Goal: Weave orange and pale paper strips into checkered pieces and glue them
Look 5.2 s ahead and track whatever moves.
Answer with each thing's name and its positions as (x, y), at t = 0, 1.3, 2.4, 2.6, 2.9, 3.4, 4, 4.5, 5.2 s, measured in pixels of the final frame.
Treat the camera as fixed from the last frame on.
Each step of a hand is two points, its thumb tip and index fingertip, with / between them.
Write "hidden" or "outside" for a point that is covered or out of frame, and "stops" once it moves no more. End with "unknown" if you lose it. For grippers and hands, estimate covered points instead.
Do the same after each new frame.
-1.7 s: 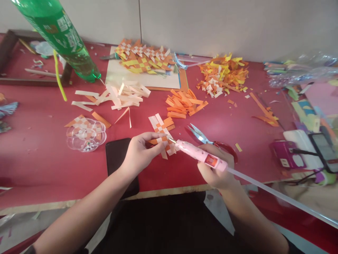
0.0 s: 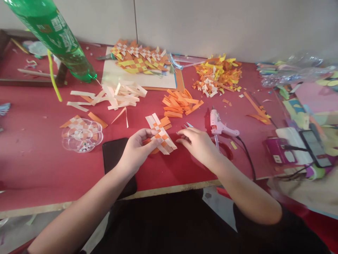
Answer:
checkered woven paper fish: (162, 140) (164, 144) (165, 145) (165, 145) (165, 145) (166, 144) (165, 145) (167, 152) (165, 146)
tiny googly eye: (177, 140) (170, 143) hidden hidden hidden hidden hidden (172, 145) hidden
left hand: (162, 137)/(158, 136) (165, 142)/(164, 138) (168, 147)/(167, 139) (168, 145)/(166, 138) (169, 144)/(165, 137) (168, 145)/(163, 143) (169, 146)/(163, 144) (168, 143)/(164, 136) (169, 145)/(164, 142)
right hand: (180, 139)/(178, 138) (170, 143)/(171, 141) (168, 147)/(170, 144) (168, 148)/(170, 140) (170, 147)/(171, 139) (172, 145)/(173, 145) (172, 145)/(174, 146) (179, 144)/(175, 142) (201, 133)/(197, 129)

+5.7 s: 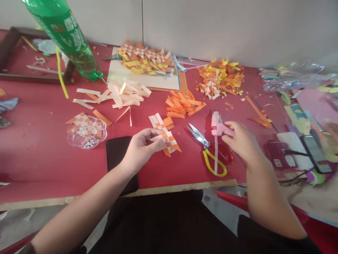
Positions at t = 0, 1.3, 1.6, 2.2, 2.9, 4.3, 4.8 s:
pink hot glue gun: (219, 126) (199, 153) (199, 153) (201, 143) (221, 127) stops
left hand: (166, 138)/(162, 135) (166, 138)/(162, 139) (166, 139)/(163, 140) (167, 142)/(163, 142) (168, 140)/(161, 140) (169, 144)/(165, 144) (171, 145)/(167, 145)
right hand: (222, 134)/(223, 126) (198, 156)/(196, 158) (199, 157)/(193, 155) (205, 148)/(205, 146) (195, 133)/(195, 131) (175, 142)/(174, 142) (173, 147)/(177, 136)

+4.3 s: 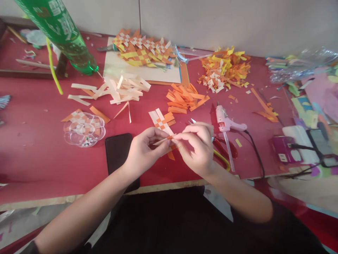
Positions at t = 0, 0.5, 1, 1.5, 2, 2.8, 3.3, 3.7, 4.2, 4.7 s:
clear flower-shaped plastic box: (84, 131) (84, 131) (84, 131) (84, 131) (90, 132) (136, 105) (163, 89) (155, 88) stops
checkered woven paper fish: (171, 143) (172, 143) (172, 143) (161, 134) (90, 104) stops
partly woven orange and pale strips: (161, 122) (161, 122) (161, 122) (161, 122) (161, 122) (161, 122) (161, 122) (163, 125) (171, 121) (164, 143)
left hand: (171, 141)/(166, 140) (173, 142)/(168, 142) (174, 145)/(171, 145) (154, 131)/(151, 130) (93, 113)/(68, 99) (165, 82)/(149, 51) (169, 87)/(168, 70) (152, 127)/(168, 122) (167, 137)/(163, 126) (166, 144)/(159, 145)
right hand: (177, 139)/(176, 139) (175, 144)/(179, 133) (177, 143)/(177, 142) (184, 143)/(188, 133) (191, 150)/(187, 146) (202, 166)/(200, 175) (212, 154)/(210, 152) (176, 137)/(163, 138) (181, 116)/(176, 117) (170, 134)/(168, 132)

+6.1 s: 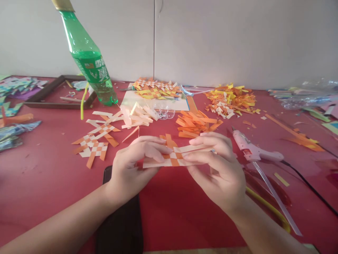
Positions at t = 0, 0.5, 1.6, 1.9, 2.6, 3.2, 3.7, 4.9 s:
partly woven orange and pale strips: (173, 156) (177, 164) (174, 165) (173, 165) (173, 161) (176, 161) (178, 159) (178, 163)
left hand: (162, 159)/(161, 163) (171, 162)/(171, 159) (173, 154)/(165, 163) (172, 152)/(164, 161) (172, 151)/(167, 156) (171, 152)/(170, 162) (174, 154)/(170, 149) (172, 157)/(172, 154)
right hand: (190, 158)/(186, 159) (186, 159)/(183, 160) (194, 152)/(195, 171) (199, 154)/(187, 164) (182, 158)/(179, 158) (179, 161)/(179, 164) (183, 156)/(182, 158) (188, 155)/(182, 151)

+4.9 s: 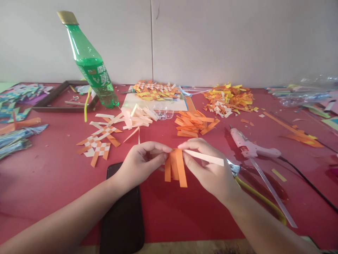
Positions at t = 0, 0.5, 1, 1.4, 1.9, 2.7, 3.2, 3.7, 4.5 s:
partly woven orange and pale strips: (175, 160) (177, 160) (176, 161) (176, 162) (175, 160) (170, 162) (174, 158) (176, 157) (171, 155)
left hand: (170, 154)/(170, 152) (170, 157)/(171, 147) (169, 153)/(169, 152) (168, 154)/(169, 152) (169, 164)/(172, 155) (170, 150)/(165, 144) (167, 159)/(162, 146) (162, 156)/(171, 155) (167, 148)/(164, 158)
right hand: (185, 152)/(180, 149) (188, 152)/(182, 153) (188, 153)/(181, 153) (184, 155)/(180, 152) (182, 156)/(180, 149) (178, 157)/(176, 157) (183, 154)/(186, 152) (185, 156)/(183, 155) (181, 154)/(177, 145)

